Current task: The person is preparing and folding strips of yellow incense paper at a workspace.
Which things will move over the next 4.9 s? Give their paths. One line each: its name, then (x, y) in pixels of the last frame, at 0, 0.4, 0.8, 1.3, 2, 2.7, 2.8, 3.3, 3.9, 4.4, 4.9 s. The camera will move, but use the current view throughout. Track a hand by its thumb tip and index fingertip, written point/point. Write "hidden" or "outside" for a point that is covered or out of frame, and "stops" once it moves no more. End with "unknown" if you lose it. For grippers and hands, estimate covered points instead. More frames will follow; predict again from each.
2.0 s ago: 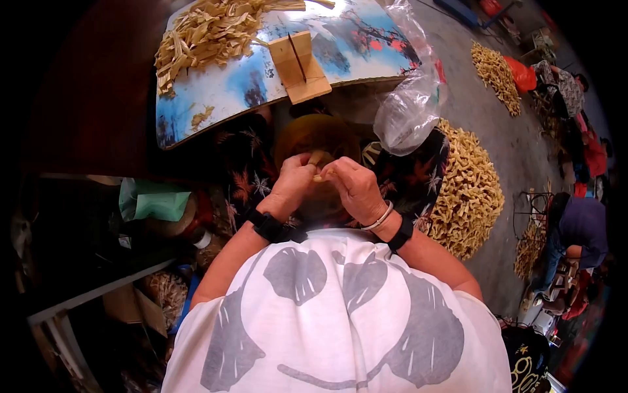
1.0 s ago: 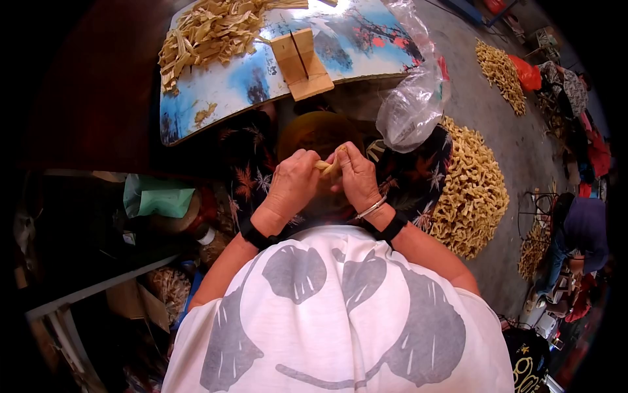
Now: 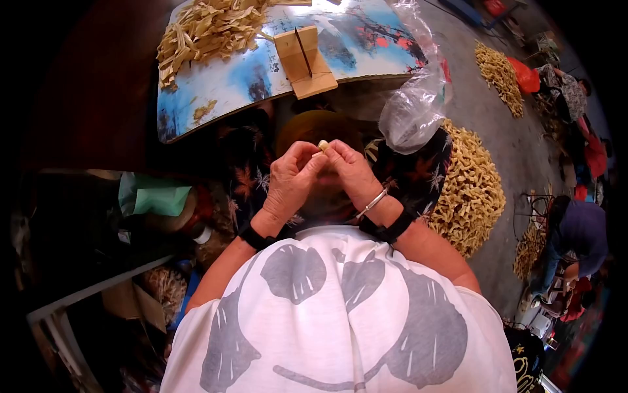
yellow paper strip: (323, 146) (319, 149) (320, 147) (326, 145) (326, 142) (303, 46) (301, 50) (289, 104) (311, 172) (330, 180) (320, 162)
left hand: (316, 157)/(316, 156) (304, 147)/(306, 140) (319, 155)/(322, 149) (319, 157)/(317, 156) (316, 156)/(321, 163) (292, 44)/(292, 50) (293, 50)/(292, 55) (289, 104)/(295, 102) (308, 149)/(320, 156) (317, 171)/(324, 148) (311, 163)/(316, 152)
right hand: (325, 146)/(316, 154) (333, 153)/(331, 163) (316, 154)/(317, 146) (319, 155)/(320, 158) (326, 146)/(327, 150) (316, 41)/(322, 43) (315, 48)/(321, 49) (329, 119)/(335, 106) (312, 181)/(314, 180) (327, 154)/(326, 158) (323, 158)/(314, 154)

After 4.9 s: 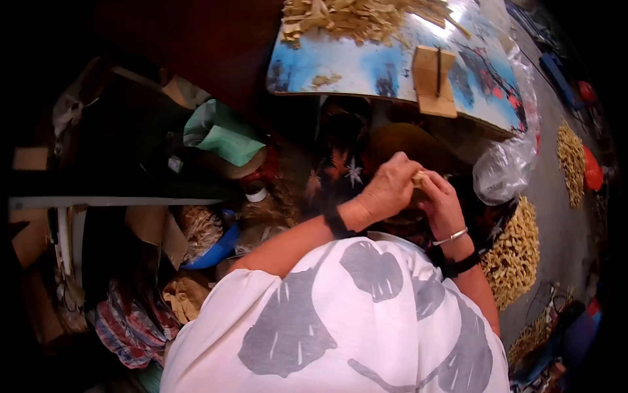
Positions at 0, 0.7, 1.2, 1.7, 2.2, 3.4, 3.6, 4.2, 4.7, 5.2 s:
yellow paper strip: (418, 180) (418, 175) (429, 168) (422, 184) (446, 81) (438, 155) (415, 183) (415, 191) (410, 186) (419, 174)
left hand: (410, 178)/(419, 169) (410, 164)/(410, 163) (424, 178)/(424, 174) (412, 182)/(411, 185) (429, 78)/(426, 79) (404, 154)/(408, 168) (416, 168)/(420, 181) (412, 185)/(419, 181) (408, 175)/(413, 166) (406, 163)/(407, 161)
right hand: (422, 177)/(414, 170) (427, 184)/(426, 190) (418, 176)/(424, 168) (429, 181)/(429, 180) (462, 80)/(461, 81) (433, 158)/(434, 156) (416, 191)/(414, 193) (419, 177)/(417, 179) (423, 180)/(411, 182) (429, 180)/(432, 184)

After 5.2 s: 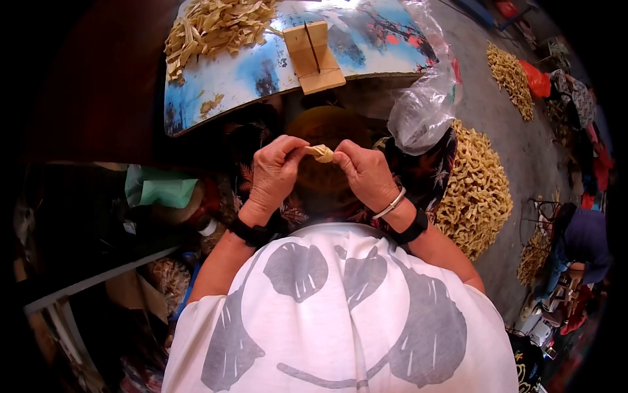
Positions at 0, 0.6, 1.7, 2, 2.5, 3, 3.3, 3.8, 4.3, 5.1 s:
yellow paper strip: (323, 153) (331, 135) (315, 42) (283, 101) (327, 112) (327, 145) (335, 159) (327, 149) (328, 140) (346, 133)
left hand: (306, 148)/(307, 146) (329, 148)/(336, 141) (296, 45)/(294, 52) (285, 46)/(287, 53) (322, 120)/(324, 118) (324, 160)/(328, 154) (319, 160)/(329, 135) (320, 152)/(324, 138) (321, 142)/(326, 142) (328, 146)/(333, 149)
right hand: (335, 156)/(342, 157) (326, 140)/(326, 137) (332, 32)/(333, 38) (330, 45)/(335, 44) (322, 122)/(329, 109) (329, 166)/(332, 162) (337, 143)/(338, 150) (332, 149)/(334, 145) (327, 150)/(334, 142) (322, 143)/(326, 139)

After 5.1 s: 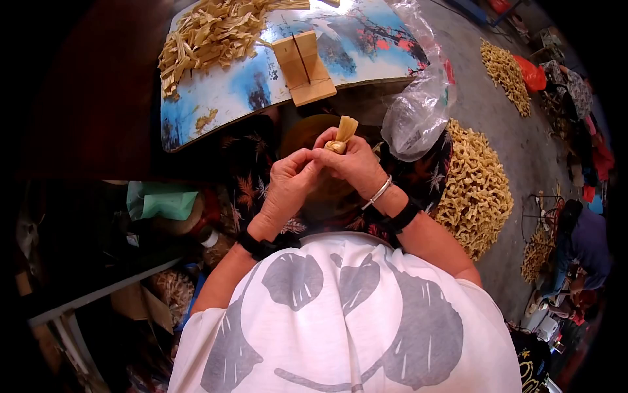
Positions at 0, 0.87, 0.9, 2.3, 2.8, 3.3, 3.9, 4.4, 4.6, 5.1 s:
yellow paper strip: (339, 143) (315, 139) (315, 139) (300, 60) (297, 56) (282, 55) (229, 115) (292, 163) (317, 151) (328, 173)
left hand: (321, 158)/(326, 160) (312, 148)/(322, 151) (313, 148)/(322, 151) (293, 55)/(295, 55) (297, 51)/(299, 52) (300, 54)/(299, 55) (214, 82)/(229, 79) (292, 157)/(298, 147) (298, 154)/(307, 145) (324, 170)/(329, 169)
right hand: (315, 155)/(319, 151) (331, 126)/(318, 131) (331, 126)/(318, 131) (316, 67)/(322, 69) (312, 56)/(314, 53) (306, 64)/(313, 63) (342, 149)/(328, 143) (331, 168)/(333, 143) (311, 175)/(317, 158) (331, 183)/(332, 179)

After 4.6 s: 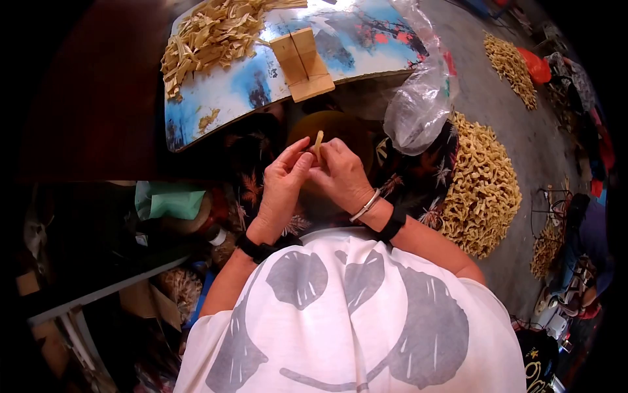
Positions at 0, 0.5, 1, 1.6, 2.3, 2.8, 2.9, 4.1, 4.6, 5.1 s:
yellow paper strip: (318, 146) (329, 168) (331, 174) (325, 164) (323, 146) (331, 152) (333, 147) (338, 147) (315, 95) (301, 56)
left hand: (298, 149)/(308, 141) (326, 165)/(331, 164) (324, 173)/(332, 156) (316, 160)/(319, 155) (324, 158)/(327, 148) (323, 163)/(322, 160) (321, 159)/(322, 158) (324, 157)/(327, 163) (301, 95)/(303, 106) (291, 56)/(289, 59)
right hand: (312, 171)/(318, 154) (332, 177)/(333, 174) (331, 159)/(331, 160) (334, 159)/(323, 163) (327, 159)/(329, 161) (330, 149)/(332, 147) (324, 155)/(328, 149) (329, 147)/(330, 150) (327, 82)/(327, 92) (311, 52)/(317, 51)

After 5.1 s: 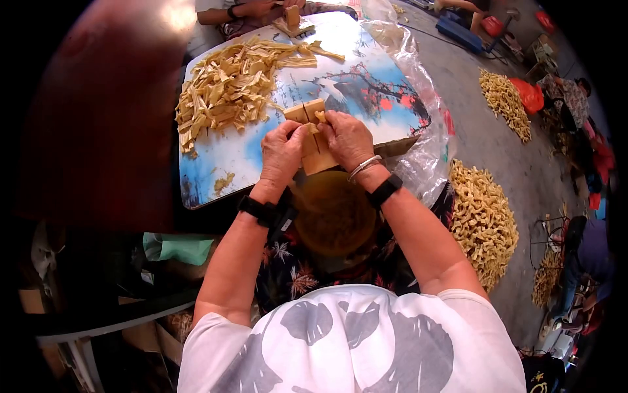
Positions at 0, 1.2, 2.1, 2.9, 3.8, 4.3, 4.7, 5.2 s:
yellow paper strip: (312, 127) (331, 241) (333, 241) (332, 234) (321, 219) (339, 228) (336, 225) (315, 132)
left hand: (303, 127)/(301, 129) (329, 221)/(337, 225) (327, 238)/(329, 236) (325, 228)/(324, 222) (324, 228)/(327, 219) (334, 233)/(333, 237) (330, 232)/(330, 236) (299, 142)/(296, 142)
right hand: (321, 124)/(327, 122) (338, 239)/(334, 237) (334, 224)/(336, 225) (340, 224)/(328, 227) (332, 235)/(337, 227) (336, 220)/(336, 220) (339, 217)/(340, 219) (331, 120)/(329, 126)

